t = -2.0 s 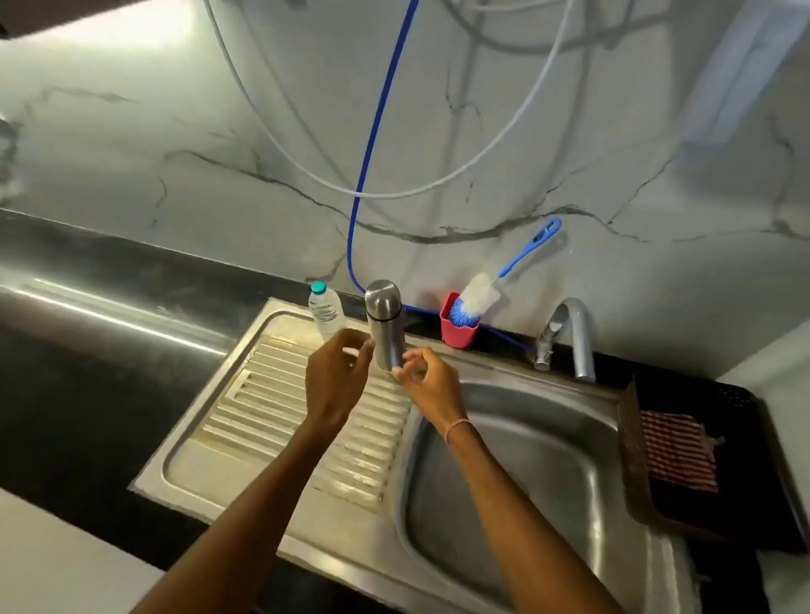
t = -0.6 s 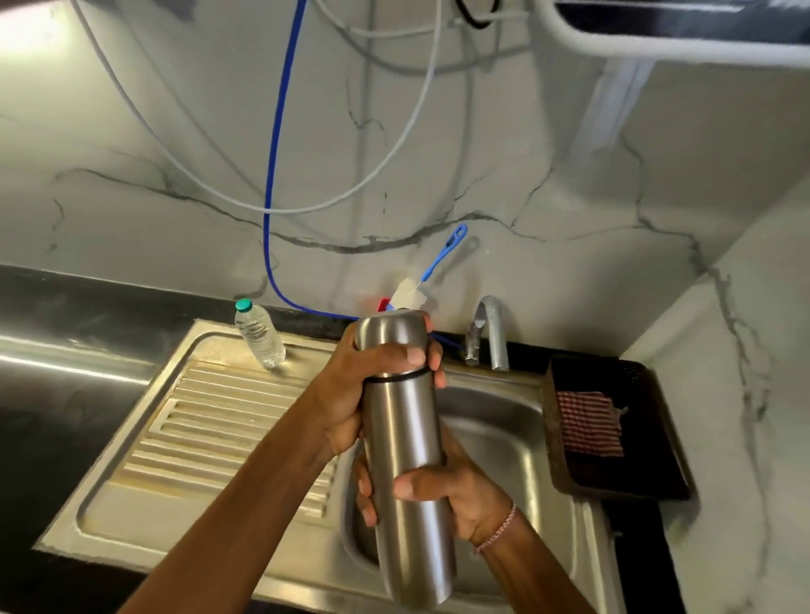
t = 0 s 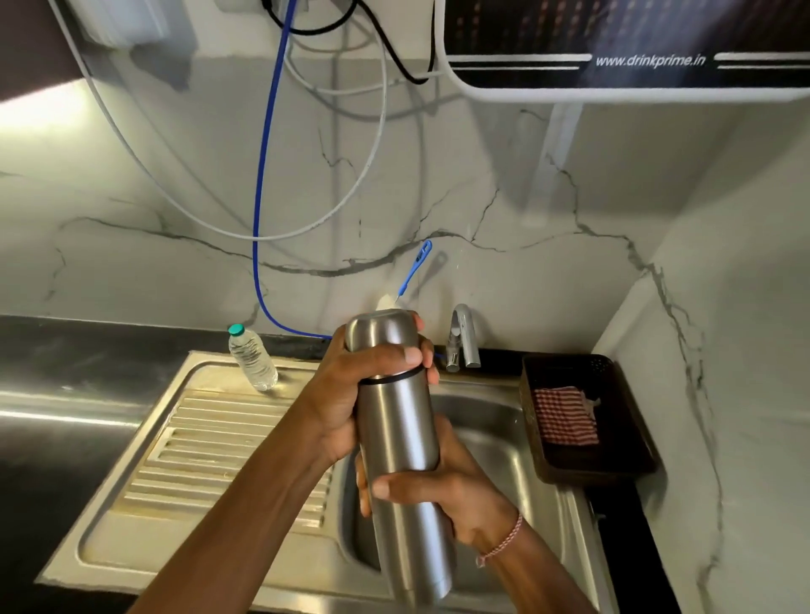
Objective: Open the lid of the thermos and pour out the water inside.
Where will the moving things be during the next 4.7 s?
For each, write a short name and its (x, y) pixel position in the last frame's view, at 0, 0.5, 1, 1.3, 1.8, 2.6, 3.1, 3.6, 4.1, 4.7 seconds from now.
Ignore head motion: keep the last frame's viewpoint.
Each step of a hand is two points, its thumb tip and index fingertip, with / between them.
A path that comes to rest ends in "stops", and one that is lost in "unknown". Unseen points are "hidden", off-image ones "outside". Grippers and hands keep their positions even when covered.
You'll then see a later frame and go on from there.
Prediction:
steel thermos body: (405, 484) (395, 446) (392, 434) (373, 414) (370, 437) (363, 457) (343, 468) (359, 481) (380, 436) (402, 426)
steel cup lid with black lining: (385, 341) (382, 334) (362, 335) (332, 339) (286, 408) (310, 424) stops
black thermos stopper: hidden hidden hidden hidden (371, 363) (372, 396) (318, 375) (327, 380) (354, 363) (350, 349)
left hand: (421, 366)/(428, 334) (345, 314)/(356, 323) (368, 331)/(363, 286) (355, 321)/(322, 335) (309, 430)/(284, 387) (327, 432)/(300, 393) (351, 388)/(336, 378) (356, 383)/(357, 379) (351, 374)/(354, 348) (373, 336)/(346, 350)
right hand: (368, 488)/(367, 443) (359, 443)/(385, 387) (353, 436)/(382, 378) (350, 438)/(384, 383) (340, 444)/(375, 402) (337, 469)/(370, 428) (320, 483)/(325, 441) (339, 496)/(333, 450) (350, 447)/(380, 402) (378, 445)/(417, 405)

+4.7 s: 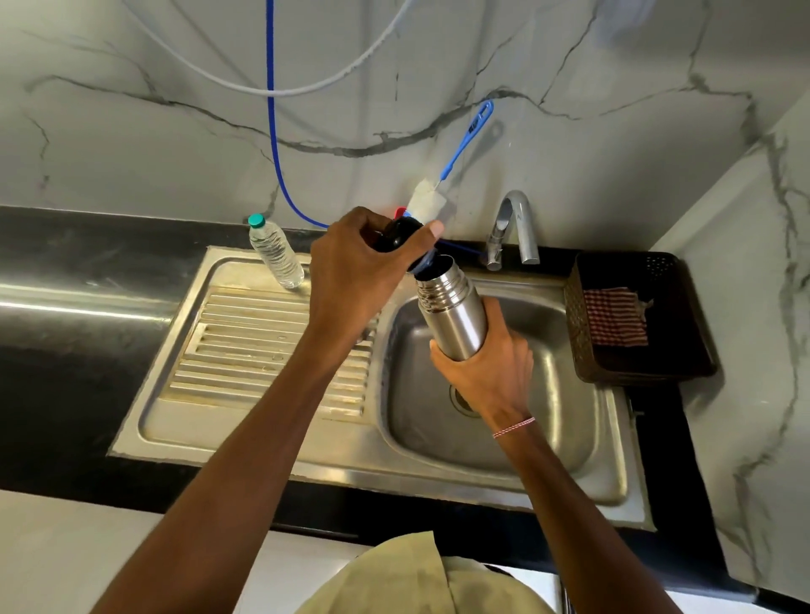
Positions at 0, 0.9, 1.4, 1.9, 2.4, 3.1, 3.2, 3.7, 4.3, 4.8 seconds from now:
steel thermos body: (459, 327) (436, 364) (415, 374) (390, 367) (424, 374) (454, 406) (453, 406) (459, 396) (472, 373) (479, 339)
black thermos stopper: (402, 238) (304, 363) (298, 347) stops
left hand: (436, 220)/(398, 240) (319, 383)/(298, 351) (307, 362)/(293, 338) (334, 338)/(325, 315) (347, 407)/(312, 372) (352, 423)/(307, 385) stops
right hand: (430, 345)/(472, 304) (403, 372)/(443, 336) (383, 391)/(413, 354) (368, 394)/(388, 348) (401, 399)/(422, 349) (444, 431)/(458, 380) (443, 431)/(456, 384) (450, 420)/(458, 375) (465, 400)/(463, 357) (469, 358)/(449, 326)

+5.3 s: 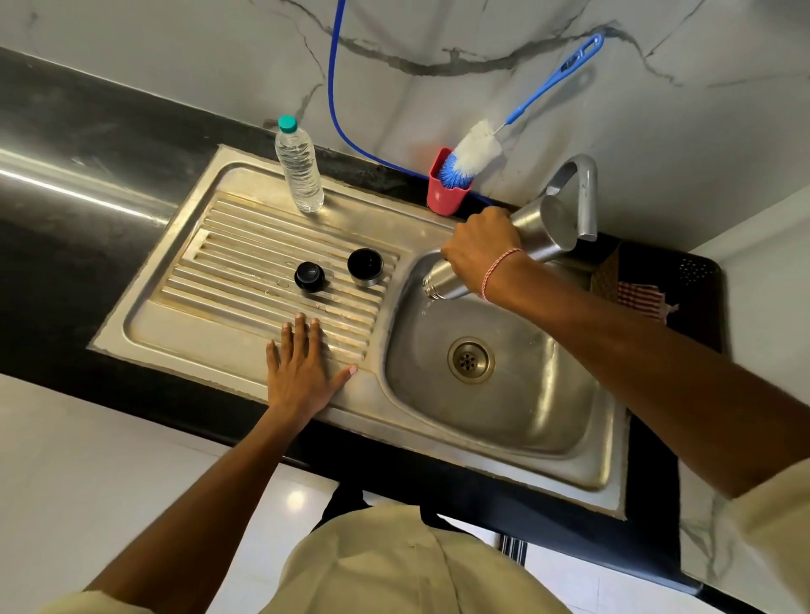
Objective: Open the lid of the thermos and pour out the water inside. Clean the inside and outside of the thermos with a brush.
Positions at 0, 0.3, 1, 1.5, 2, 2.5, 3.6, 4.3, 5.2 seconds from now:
steel thermos body: (500, 249) (492, 295) (431, 307) (436, 290) (422, 234) (384, 230) (372, 240) (386, 252) (378, 264)
blue and white bottle brush: (502, 125) (502, 125) (502, 125) (502, 125) (504, 125) (505, 135) (526, 110) (547, 240) (551, 248)
left hand: (354, 367)/(311, 319) (353, 367)/(311, 319) (452, 335)/(428, 282) (453, 314)/(431, 252) (452, 255)/(425, 201) (414, 251)/(383, 192) (407, 262)/(370, 207) (431, 251)/(406, 202) (413, 301)/(420, 235)
right hand: (471, 265)/(471, 249) (456, 306)/(459, 286) (415, 340)/(447, 289) (411, 321)/(448, 269) (519, 94)/(524, 74) (521, 114)/(531, 97) (559, 61)/(574, 38) (591, 281)/(594, 271) (653, 246)/(646, 233)

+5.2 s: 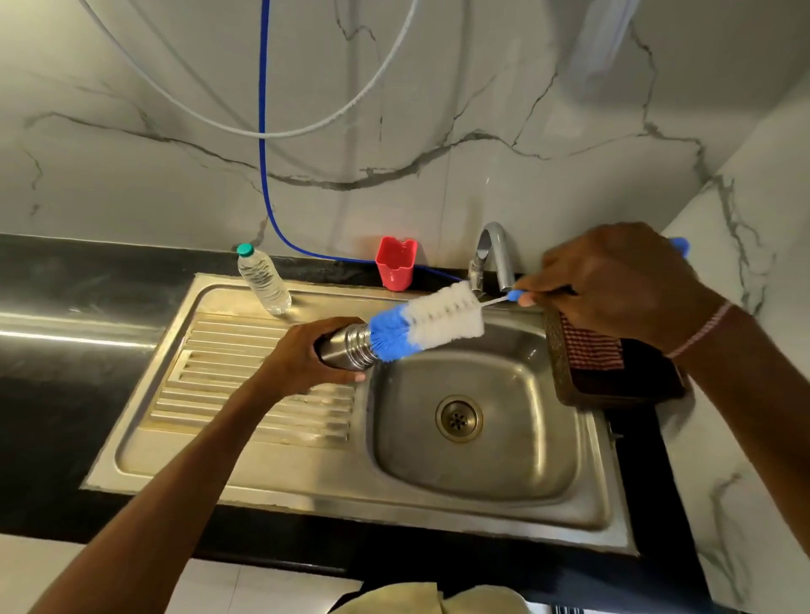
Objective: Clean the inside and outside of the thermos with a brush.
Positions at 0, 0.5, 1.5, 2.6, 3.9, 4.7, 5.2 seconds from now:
steel thermos body: (329, 352) (363, 362) (354, 374) (363, 396) (362, 404) (345, 403) (329, 385)
blue and white bottle brush: (478, 305) (442, 356) (447, 378) (451, 391) (455, 411) (443, 402) (452, 390)
left hand: (364, 378)/(363, 319) (412, 388)/(404, 327) (406, 398)/(402, 344) (407, 424)/(402, 373) (405, 438)/(406, 383) (392, 427)/(391, 371) (375, 415)/(377, 358)
right hand: (526, 296)/(522, 286) (449, 347)/(467, 365) (466, 369)/(484, 393) (467, 379)/(487, 402) (472, 407)/(495, 429) (484, 406)/(498, 404) (504, 381)/(511, 393)

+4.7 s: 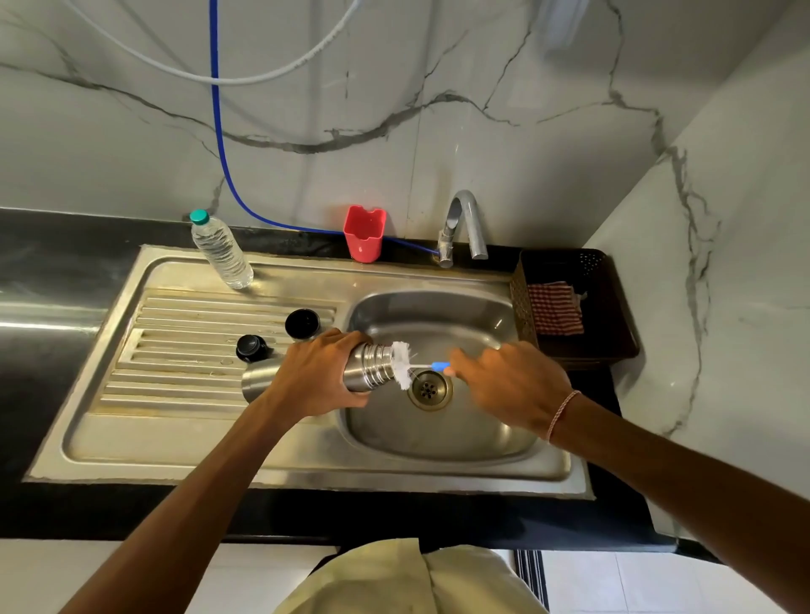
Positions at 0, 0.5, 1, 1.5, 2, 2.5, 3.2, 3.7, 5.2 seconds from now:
steel thermos body: (319, 375) (301, 357) (308, 359) (316, 360) (323, 372) (328, 383) (310, 374) (304, 374) (327, 374)
blue and white bottle brush: (420, 367) (429, 356) (415, 357) (413, 348) (408, 355) (410, 372) (413, 366) (431, 358) (422, 371)
left hand: (368, 396)/(365, 341) (350, 385)/(350, 328) (356, 389)/(358, 331) (368, 382)/(366, 328) (371, 392)/(369, 339) (372, 405)/(373, 353) (359, 397)/(361, 339) (353, 399)/(357, 342) (373, 403)/(375, 348)
right hand: (459, 370)/(473, 368) (479, 344)/(485, 357) (463, 348)/(479, 365) (458, 339)/(479, 350) (439, 365)/(456, 357) (458, 379)/(454, 380) (462, 353)/(487, 364) (486, 346)/(502, 351) (447, 363)/(464, 371)

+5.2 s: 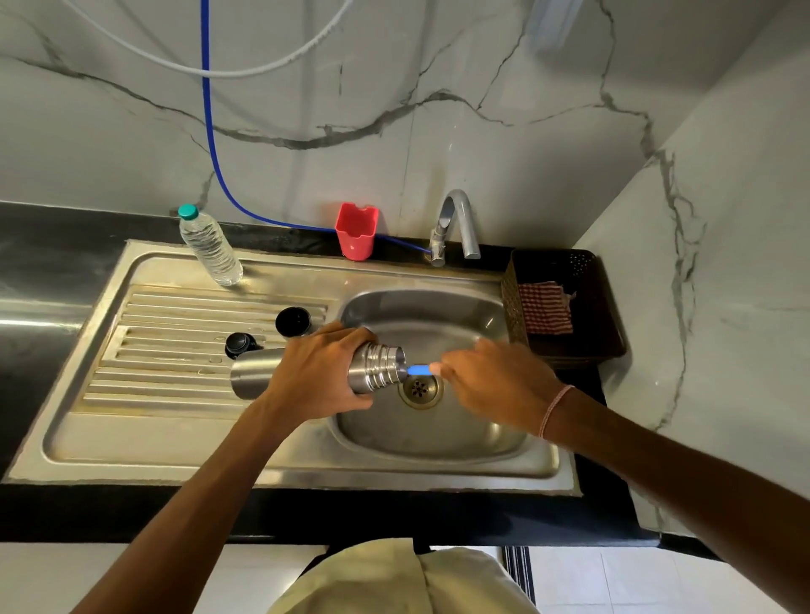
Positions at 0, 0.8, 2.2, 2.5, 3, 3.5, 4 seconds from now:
steel thermos body: (319, 372) (299, 370) (295, 362) (312, 359) (324, 372) (323, 380) (310, 386)
left hand: (365, 402)/(368, 347) (347, 405)/(352, 348) (345, 397)/(351, 345) (357, 396)/(364, 343) (372, 399)/(376, 341) (372, 405)/(370, 351) (357, 420)/(359, 364)
right hand: (440, 362)/(456, 370) (452, 371)/(472, 394) (477, 364)/(507, 388) (451, 367)/(478, 399) (463, 365)/(469, 357) (457, 357)/(480, 362) (473, 360)/(495, 364)

